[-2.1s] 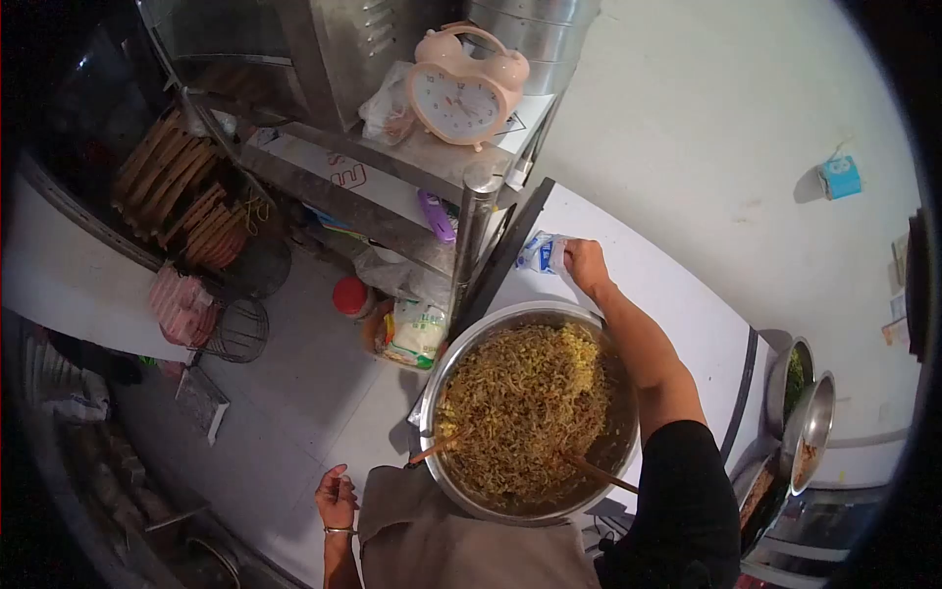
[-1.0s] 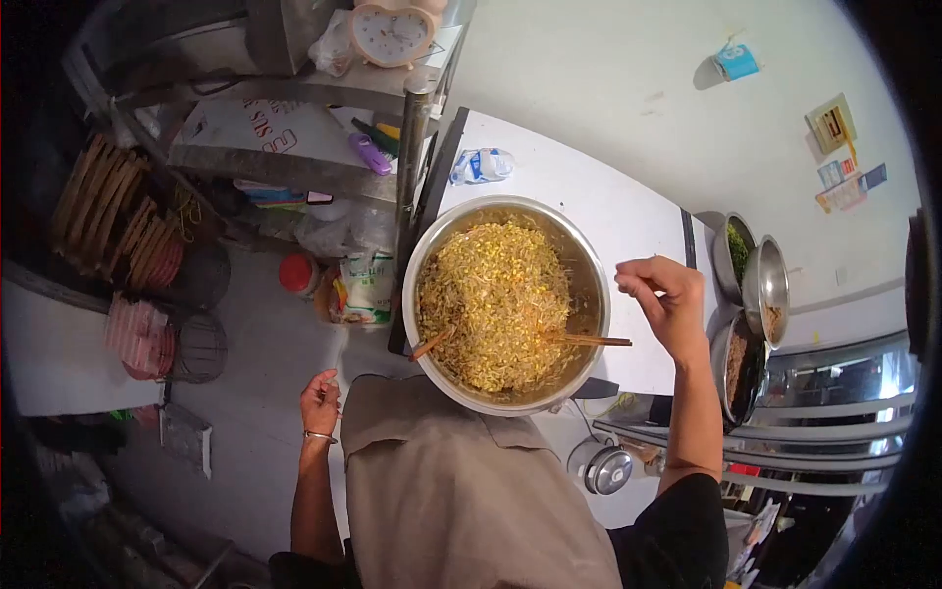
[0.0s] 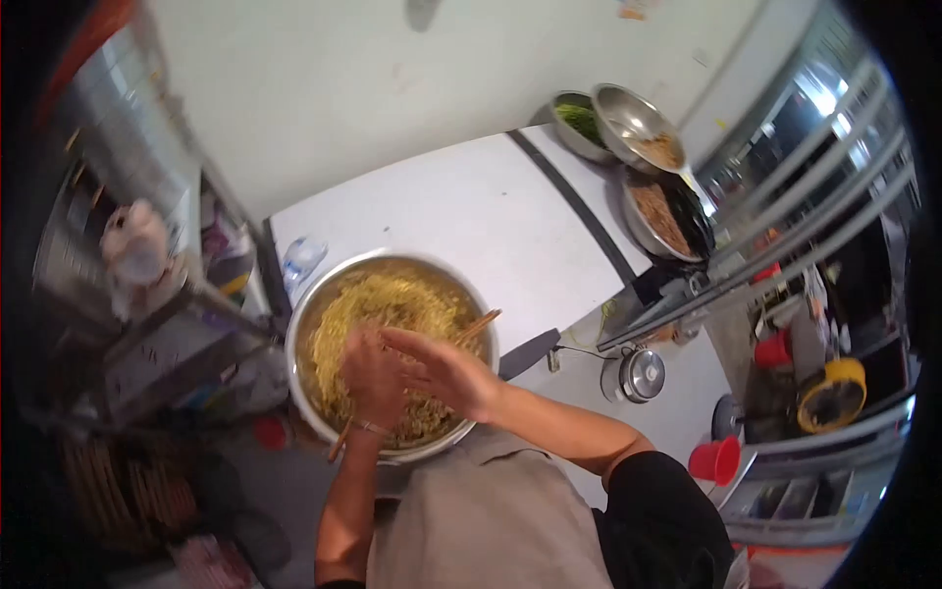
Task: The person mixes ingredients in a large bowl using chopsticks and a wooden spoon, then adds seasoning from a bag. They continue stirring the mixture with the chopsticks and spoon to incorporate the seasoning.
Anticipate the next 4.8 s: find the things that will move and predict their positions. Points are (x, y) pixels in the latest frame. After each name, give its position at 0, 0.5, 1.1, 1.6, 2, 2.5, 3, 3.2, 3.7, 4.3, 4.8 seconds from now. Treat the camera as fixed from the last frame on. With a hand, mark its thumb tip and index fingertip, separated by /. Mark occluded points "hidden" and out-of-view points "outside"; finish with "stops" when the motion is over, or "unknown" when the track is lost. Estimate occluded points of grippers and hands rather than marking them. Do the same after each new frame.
wooden spoon: (343, 439) (343, 439) (332, 421) (348, 402) (346, 378) (348, 356) (320, 362) (337, 375) (345, 358) (319, 387) (335, 407)
pair of wooden chopsticks: (471, 330) (471, 330) (462, 336) (443, 328) (435, 305) (417, 311) (441, 294) (436, 313) (418, 314) (457, 303) (466, 320)
left hand: (394, 355)/(376, 325) (319, 434)/(281, 393) (321, 446)/(321, 444) (342, 399)/(336, 413) (344, 382)/(336, 389) (342, 373)/(334, 381) (307, 385)/(300, 396) (340, 382)/(333, 394) (343, 372)/(333, 385) (315, 395)/(301, 404) (329, 413)/(317, 422)
right hand: (417, 340)/(388, 336) (508, 328)/(522, 299) (461, 329)/(465, 333) (429, 324)/(428, 326) (421, 298)/(420, 300) (417, 300)/(416, 306) (443, 289)/(441, 292) (429, 306)/(432, 316) (417, 308)/(416, 314) (452, 299)/(452, 300) (453, 316)/(455, 324)

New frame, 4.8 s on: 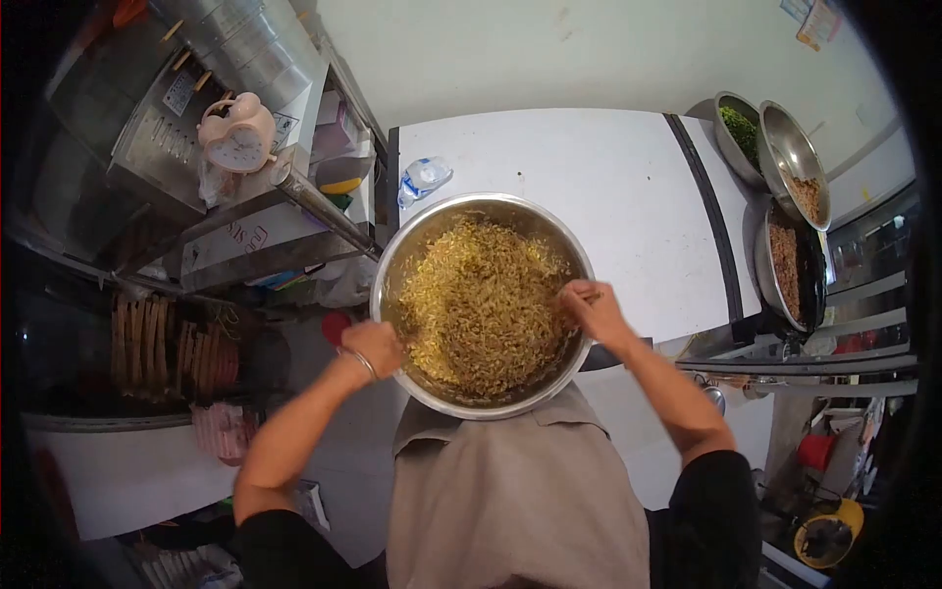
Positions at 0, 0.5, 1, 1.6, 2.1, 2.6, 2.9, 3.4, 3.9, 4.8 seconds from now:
wooden spoon: (408, 340) (425, 356) (443, 369) (443, 350) (407, 290) (431, 331) (458, 365) (404, 315) (425, 284) (431, 293)
pair of wooden chopsticks: (571, 299) (556, 310) (543, 318) (541, 305) (546, 257) (556, 298) (537, 320) (550, 251) (536, 254) (498, 282)
left hand: (399, 346)/(384, 349) (413, 362)/(408, 362) (435, 366)/(429, 371) (432, 351)/(426, 356) (395, 309)/(389, 310) (419, 340)/(405, 349) (445, 366)/(436, 372) (390, 340)/(384, 337) (415, 302)/(407, 305) (420, 316)/(413, 317)
right hand: (561, 293)/(560, 302) (554, 303)/(549, 319) (541, 308)/(537, 321) (537, 299)/(532, 311) (545, 256)/(545, 255) (555, 289)/(551, 302) (538, 308)/(533, 319) (556, 247)/(552, 247) (534, 246)/(530, 250) (504, 285)/(501, 279)

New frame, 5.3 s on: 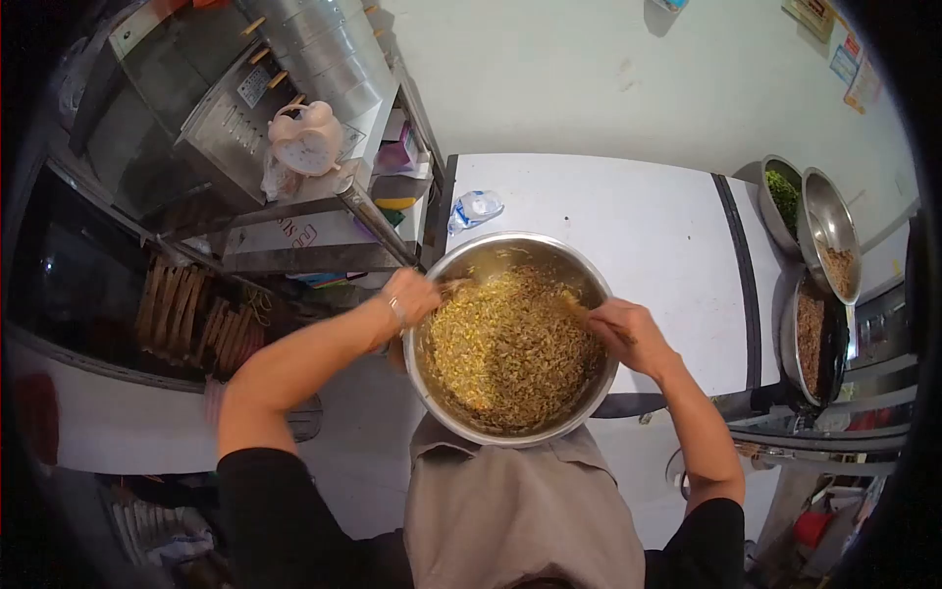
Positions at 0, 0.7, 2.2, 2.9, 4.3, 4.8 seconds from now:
wooden spoon: (452, 286) (446, 311) (458, 354) (443, 388) (449, 338) (471, 335)
pair of wooden chopsticks: (590, 318) (567, 295) (555, 335) (574, 367) (549, 323) (558, 357)
left hand: (423, 305)/(421, 306) (445, 326)/(433, 331) (449, 361)/(439, 364) (435, 397)/(425, 396) (431, 353)/(420, 354) (443, 356)/(442, 350)
right hand: (597, 323)/(590, 317) (566, 299)/(564, 299) (555, 327)/(550, 343) (567, 358)/(568, 375) (564, 333)/(555, 331) (567, 363)/(559, 363)

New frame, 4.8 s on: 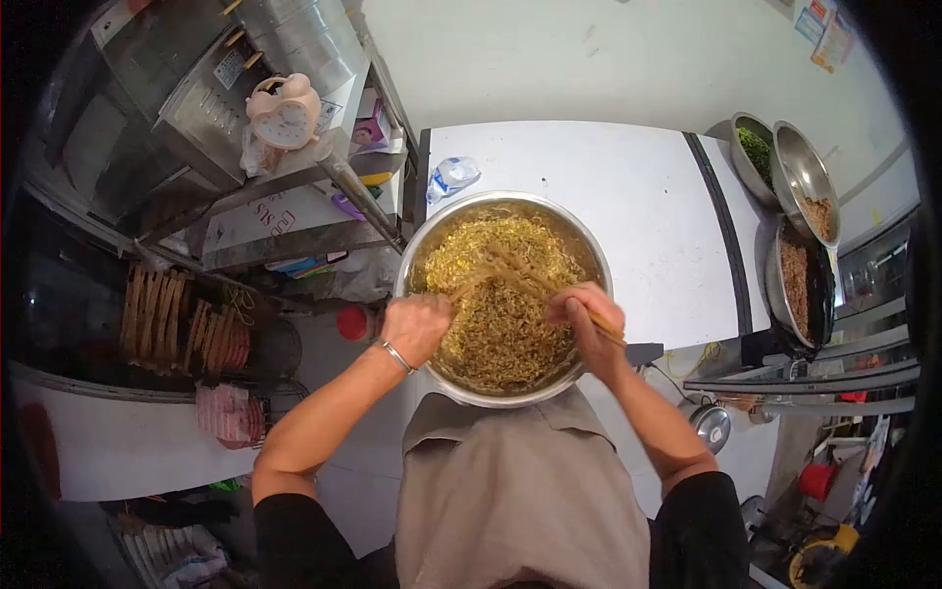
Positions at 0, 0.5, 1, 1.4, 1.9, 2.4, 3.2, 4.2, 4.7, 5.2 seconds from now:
steel bowl of bean sprout mixture: (503, 299) (503, 299) (503, 299) (503, 299) (507, 293) (557, 178) (546, 149) hidden hidden hidden
wooden spoon: (464, 292) (497, 304) (477, 303) (442, 305) (461, 308) (522, 170) (513, 130) outside outside outside
pair of wooden chopsticks: (556, 297) (565, 299) (544, 310) (606, 290) (596, 337) (637, 187) (676, 228) outside outside outside
left hand: (437, 316)/(435, 310) (460, 337)/(454, 335) (451, 321)/(461, 341) (412, 341)/(414, 345) (442, 345)/(448, 355) (511, 204)/(515, 215) (488, 154)/(481, 152) outside outside outside
right hand: (566, 302)/(558, 304) (572, 289)/(561, 297) (560, 317)/(549, 319) (631, 300)/(617, 300) (622, 338)/(608, 337) (660, 191)/(650, 188) (689, 237)/(679, 227) outside outside outside

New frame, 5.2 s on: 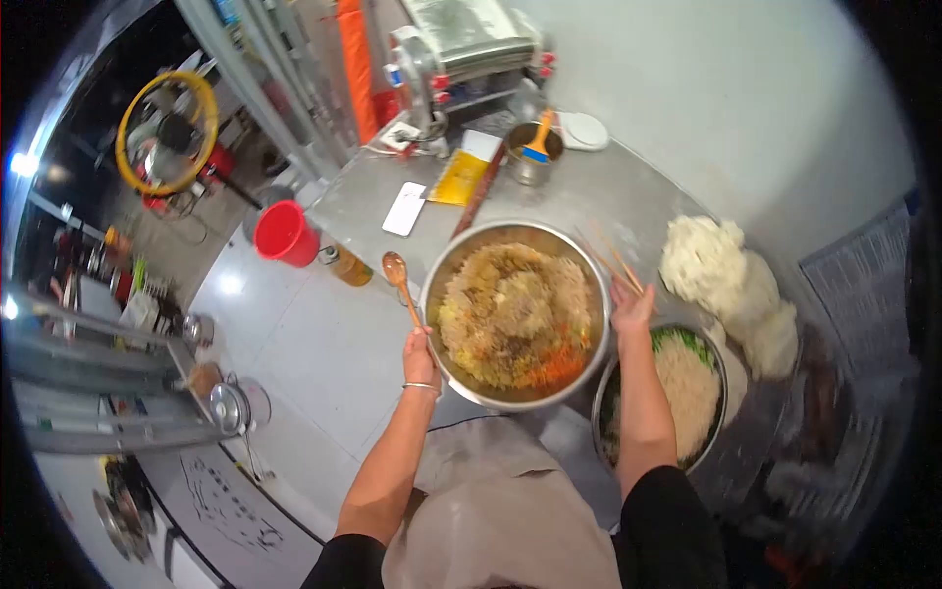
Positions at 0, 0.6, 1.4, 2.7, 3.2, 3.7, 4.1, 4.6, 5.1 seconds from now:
steel bowl of noodle and carrot filling: (515, 314) (479, 354) outside outside stops
wooden spoon: (408, 297) (352, 369) outside outside outside outside outside outside outside
pair of wooden chopsticks: (611, 264) (547, 281) (184, 561) outside outside outside outside outside outside
left hand: (415, 324)/(429, 327) (378, 391)/(393, 387) outside outside outside outside outside outside outside
right hand: (649, 281)/(626, 265) (608, 275)/(582, 270) (161, 541)/(171, 548) outside outside outside outside outside outside

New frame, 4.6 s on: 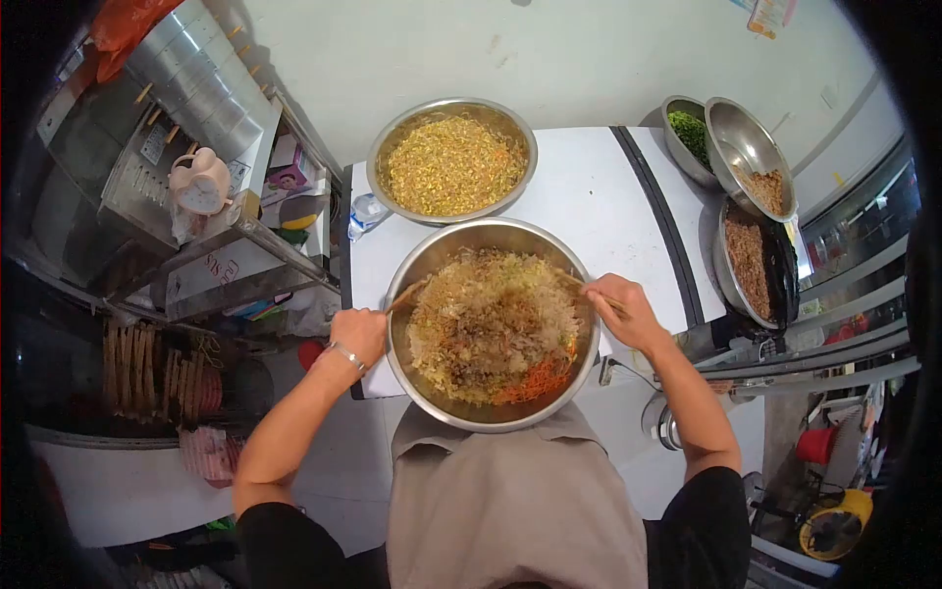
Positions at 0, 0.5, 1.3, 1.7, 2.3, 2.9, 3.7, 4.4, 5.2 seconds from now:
wooden spoon: (403, 297) (428, 310) (445, 295) (407, 325) (484, 285) (487, 269) (430, 310) (420, 321) (412, 310)
pair of wooden chopsticks: (589, 292) (558, 300) (537, 296) (558, 321) (577, 328) (600, 329) (566, 283) (583, 312) (578, 315)
left hand: (387, 330)/(379, 329) (412, 332)/(402, 333) (415, 319)/(410, 318) (402, 344)/(391, 346) (455, 302)/(456, 299) (468, 301)/(464, 296) (419, 319)/(413, 321) (404, 342)/(401, 342) (401, 325)/(391, 331)
right hand: (592, 293)/(587, 291) (564, 301)/(560, 297) (550, 298)/(543, 298) (559, 316)/(555, 319) (581, 331)/(576, 325) (600, 332)/(595, 328) (565, 273)/(557, 280) (585, 310)/(579, 310) (585, 311)/(578, 312)

